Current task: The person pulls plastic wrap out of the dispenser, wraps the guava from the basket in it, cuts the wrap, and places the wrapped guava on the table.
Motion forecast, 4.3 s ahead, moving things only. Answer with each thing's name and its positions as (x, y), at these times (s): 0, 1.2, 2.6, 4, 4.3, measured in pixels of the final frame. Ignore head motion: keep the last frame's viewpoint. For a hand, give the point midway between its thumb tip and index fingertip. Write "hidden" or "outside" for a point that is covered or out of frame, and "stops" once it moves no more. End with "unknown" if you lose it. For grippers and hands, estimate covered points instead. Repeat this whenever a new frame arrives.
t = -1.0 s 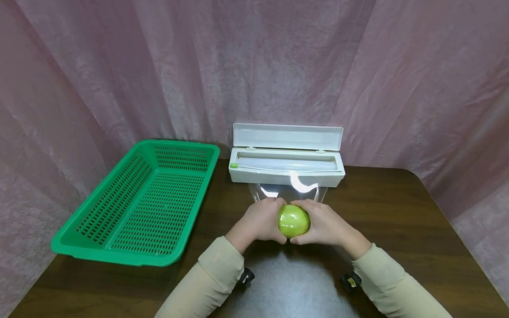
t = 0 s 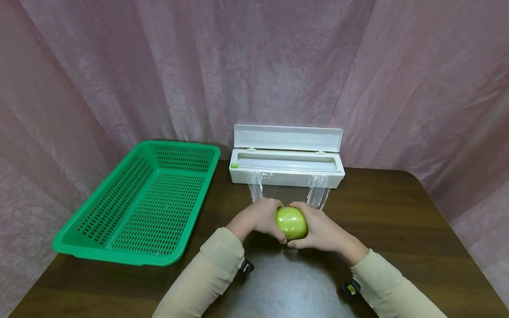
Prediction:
green guava: (292, 223) (294, 207) (277, 214) stops
clear plastic wrap sheet: (289, 194) (289, 188) (262, 197) stops
left hand: (282, 227) (285, 207) (245, 172) (240, 163) (240, 164)
right hand: (286, 223) (286, 208) (269, 183) (242, 164) (237, 162)

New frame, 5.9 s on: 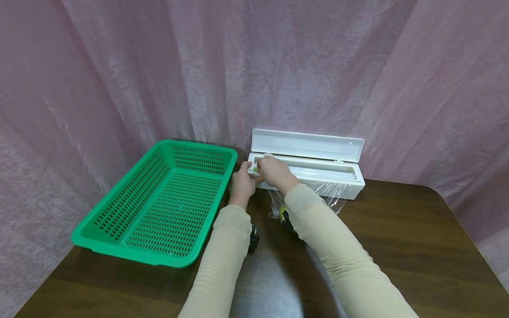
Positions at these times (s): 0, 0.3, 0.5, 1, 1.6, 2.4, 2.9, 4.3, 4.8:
small green slide cutter: (255, 169) (257, 169) (259, 170) (262, 170) (265, 171) (266, 171) (268, 171) (271, 171) (272, 171)
right hand: (257, 173) (259, 171) (260, 172) (262, 172) (265, 172) (267, 172) (268, 172) stops

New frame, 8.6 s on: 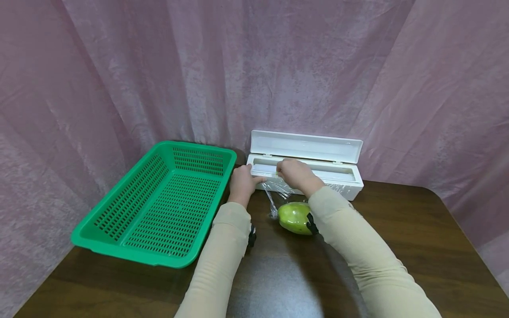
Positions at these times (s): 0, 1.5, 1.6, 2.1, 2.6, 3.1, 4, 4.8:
small green slide cutter: (279, 173) (281, 174) (282, 174) (282, 174) (284, 174) (285, 174) (289, 175) (291, 175)
right hand: (275, 174) (277, 174) (277, 174) (278, 174) (279, 174) (280, 174) (284, 175) (286, 175)

